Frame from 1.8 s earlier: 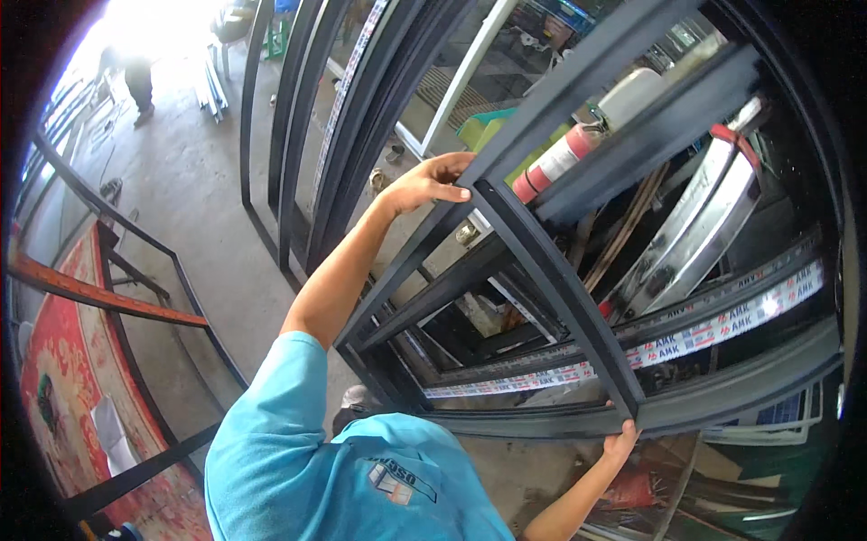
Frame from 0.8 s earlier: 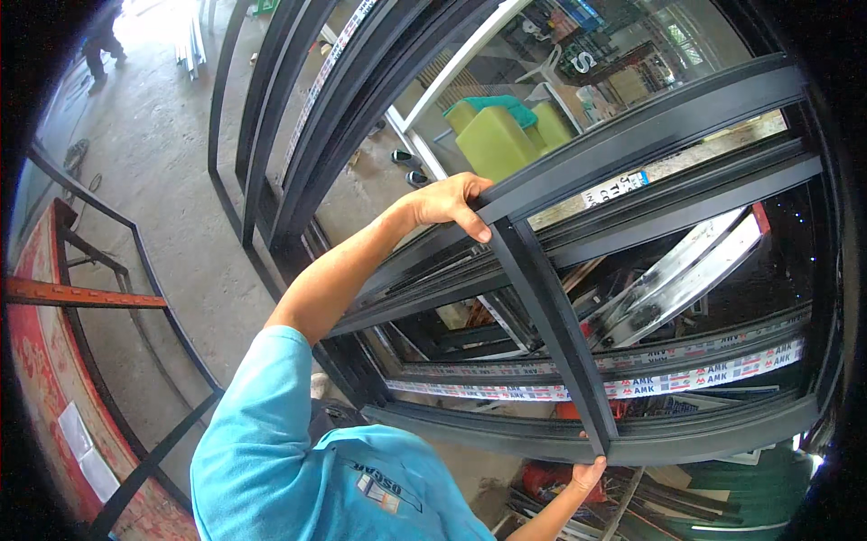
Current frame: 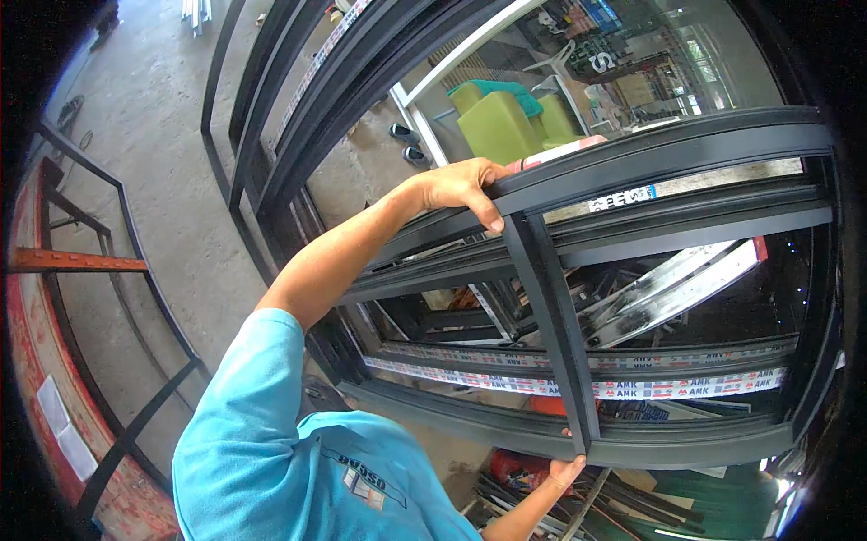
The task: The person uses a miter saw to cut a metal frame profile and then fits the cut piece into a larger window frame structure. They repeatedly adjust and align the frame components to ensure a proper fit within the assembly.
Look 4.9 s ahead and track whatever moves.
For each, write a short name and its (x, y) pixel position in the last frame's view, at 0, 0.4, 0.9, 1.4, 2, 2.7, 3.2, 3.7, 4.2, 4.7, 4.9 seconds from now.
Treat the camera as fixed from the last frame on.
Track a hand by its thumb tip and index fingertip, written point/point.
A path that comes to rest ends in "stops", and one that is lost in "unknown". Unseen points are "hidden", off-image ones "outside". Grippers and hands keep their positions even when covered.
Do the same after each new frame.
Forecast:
dark metal profile with orange tape: (557, 329) (562, 327) (571, 326) (580, 323) (574, 330) (565, 328) (563, 325) (558, 322) (541, 324) (544, 338) (544, 340)
left hand: (495, 232)/(524, 206) (515, 211)/(530, 185) (528, 201)/(522, 193) (542, 196)/(542, 195) (542, 205)/(540, 198) (503, 230)/(532, 198) (501, 227)/(526, 201) (496, 226)/(529, 198) (472, 206)/(497, 169) (456, 174)/(477, 157) (448, 163)/(469, 148)
right hand: (583, 459)/(579, 434) (584, 457)/(580, 433) (589, 458)/(587, 431) (594, 454)/(593, 429) (590, 457)/(589, 431) (584, 453)/(581, 427) (582, 454)/(581, 428) (579, 453)/(580, 426) (564, 440)/(573, 427) stops

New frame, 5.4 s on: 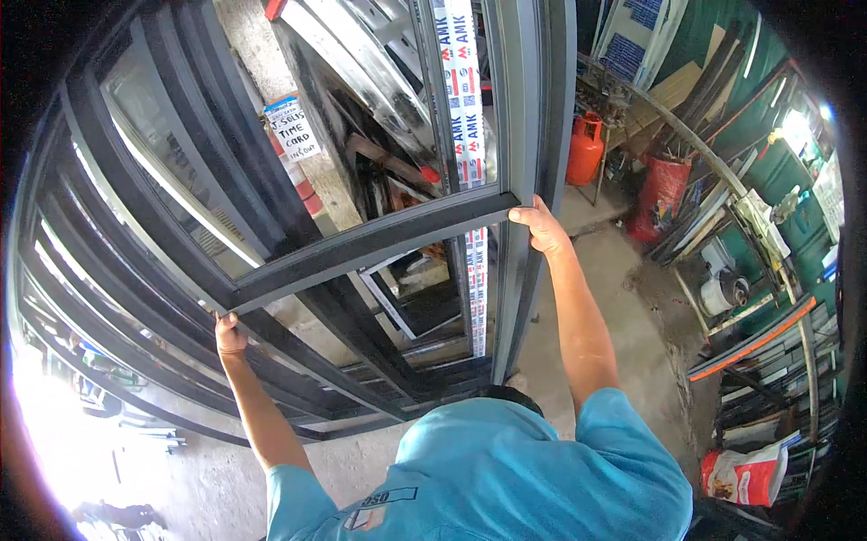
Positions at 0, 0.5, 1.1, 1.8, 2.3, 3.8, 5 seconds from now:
dark metal profile with orange tape: (375, 243) (386, 239) (365, 245) (353, 250) (356, 246) (628, 374) (747, 234)
large dark window frame: (368, 216) (378, 213) (360, 224) (349, 222) (346, 227) (351, 263) hidden
left hand: (232, 311)/(231, 309) (246, 299)/(245, 287) (253, 300)/(252, 278) (252, 298)/(255, 267) (243, 289)/(256, 266) (382, 367)/(390, 371) (753, 244)/(751, 238)
right hand: (510, 211)/(501, 198) (525, 212)/(516, 201) (541, 207)/(564, 176) (387, 263)/(360, 211) (384, 252)/(356, 211) (629, 390)/(631, 369) (739, 252)/(738, 250)

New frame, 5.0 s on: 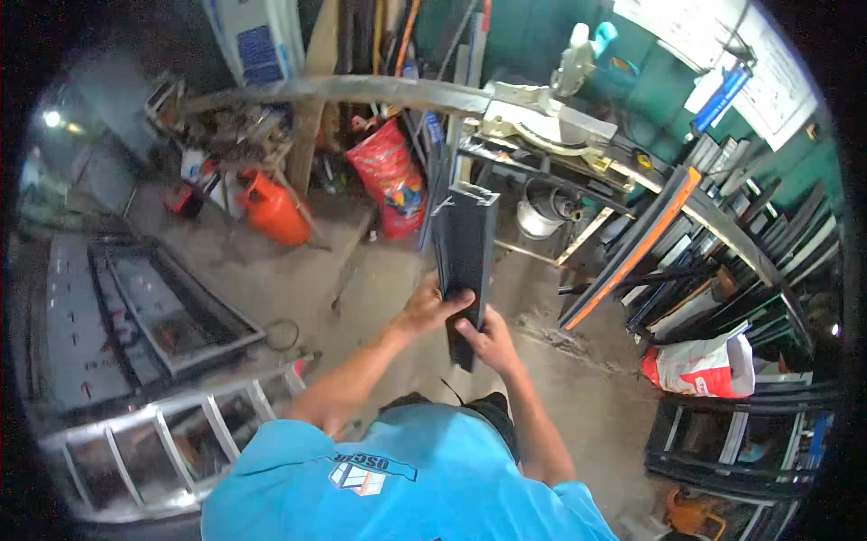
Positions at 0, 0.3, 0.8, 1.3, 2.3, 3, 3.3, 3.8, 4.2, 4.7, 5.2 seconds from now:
dark metal profile with orange tape: (466, 270) (488, 174) (484, 114) (494, 104) (496, 102) (496, 102) (497, 102) (497, 101) (495, 104) (500, 104) (492, 103)
miter saw with teal handle: (558, 101) (558, 101) (558, 101) (558, 101) (558, 101) (558, 101) (558, 101) (558, 101) (558, 101) (595, 117) (585, 122)
left hand: (476, 310)/(478, 272) (507, 190)/(506, 150) (499, 124)/(516, 109) (508, 116)/(527, 107) (508, 116)/(526, 104) (508, 116)/(527, 104) (511, 115)/(526, 104) (511, 115)/(526, 104) (511, 118)/(528, 106) (522, 118)/(537, 107) (519, 113)/(533, 106)
right hand: (460, 329)/(464, 302) (529, 267)/(530, 251) (558, 228)/(561, 223) (530, 210)/(534, 211) (543, 233)/(549, 231) (542, 225)/(548, 223) (545, 226)/(551, 224) (546, 226)/(553, 224) (584, 143)/(588, 137) (621, 45)/(636, 51) (608, 87)/(628, 85)

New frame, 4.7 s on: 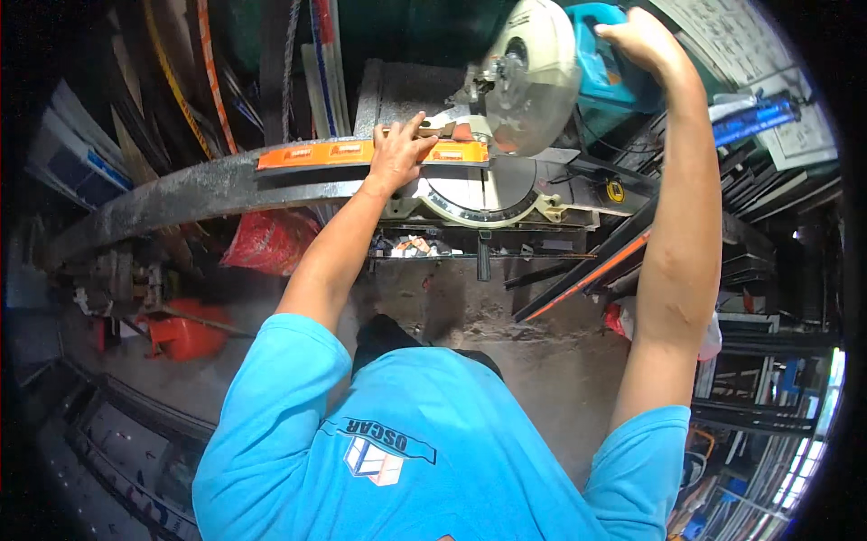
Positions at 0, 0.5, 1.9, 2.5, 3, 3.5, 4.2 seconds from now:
miter saw with teal handle: (522, 115) (509, 139) (507, 138) (516, 125) (510, 135) stops
right hand: (599, 30)/(621, 36) (583, 138)/(617, 124) (577, 138)/(596, 128) (615, 56)/(592, 90) (614, 98)/(582, 125) (613, 104)/(581, 131) (613, 107)/(580, 134)

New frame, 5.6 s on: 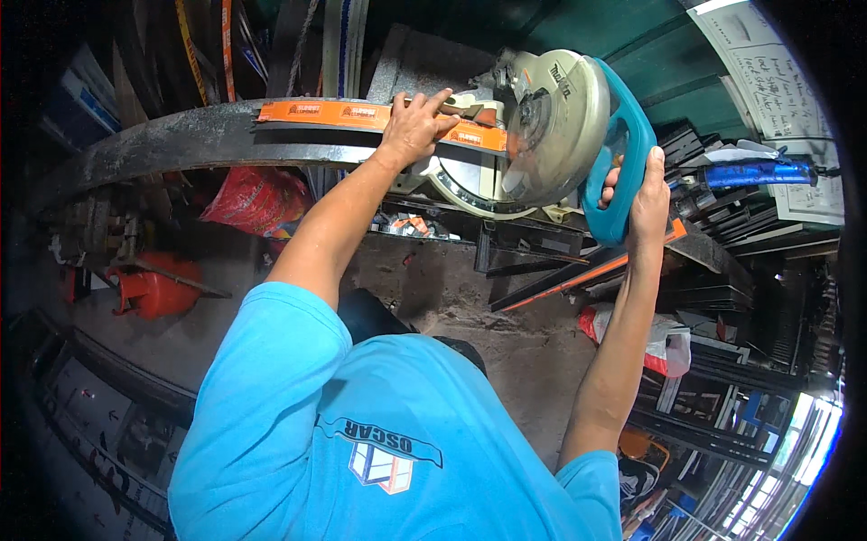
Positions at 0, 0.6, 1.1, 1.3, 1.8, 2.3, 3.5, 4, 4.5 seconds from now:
dark metal profile with orange tape: (383, 122) (383, 121) (384, 121) (384, 121) (380, 121) (362, 139) (304, 132) (360, 130) (369, 131)
miter saw with teal handle: (542, 138) (542, 138) (545, 140) (546, 141) (555, 127) (553, 133) (553, 125) stops
left hand: (432, 134)/(457, 122) (432, 135)/(458, 121) (430, 137)/(458, 120) (432, 135)/(456, 120) (423, 137)/(451, 117) (399, 144)/(419, 123) (240, 78)/(249, 73) (297, 119)/(303, 124) (394, 139)/(413, 117)
right hand: (662, 149)/(620, 162) (659, 153)/(617, 163) (656, 154)/(616, 164) (656, 154)/(616, 163) (670, 90)/(637, 125) (661, 78)/(629, 109) (644, 85)/(643, 99) (644, 80)/(644, 100) (646, 70)/(655, 86)

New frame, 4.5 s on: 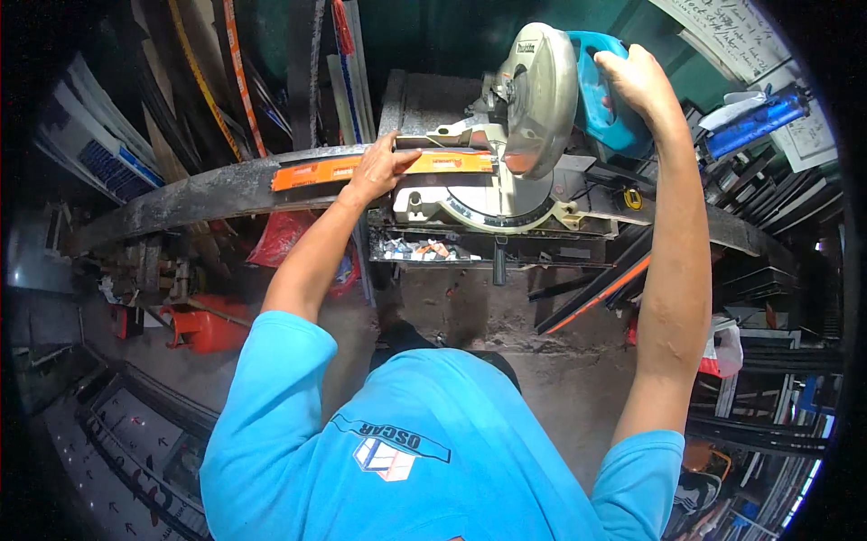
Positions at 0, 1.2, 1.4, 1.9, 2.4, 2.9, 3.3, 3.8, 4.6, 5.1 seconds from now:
miter saw with teal handle: (532, 128) (526, 135) (523, 137) (524, 139) stops
left hand: (406, 174)/(420, 152) (422, 162)/(438, 147) stops
right hand: (596, 53)/(615, 66) (634, 81)/(612, 125) (633, 93)/(607, 135) (632, 105)/(605, 143) (632, 110)/(603, 146) (633, 114)/(604, 148) (632, 115)/(603, 149) (633, 117)/(604, 150) (632, 121)/(604, 154) (632, 125)/(603, 154)

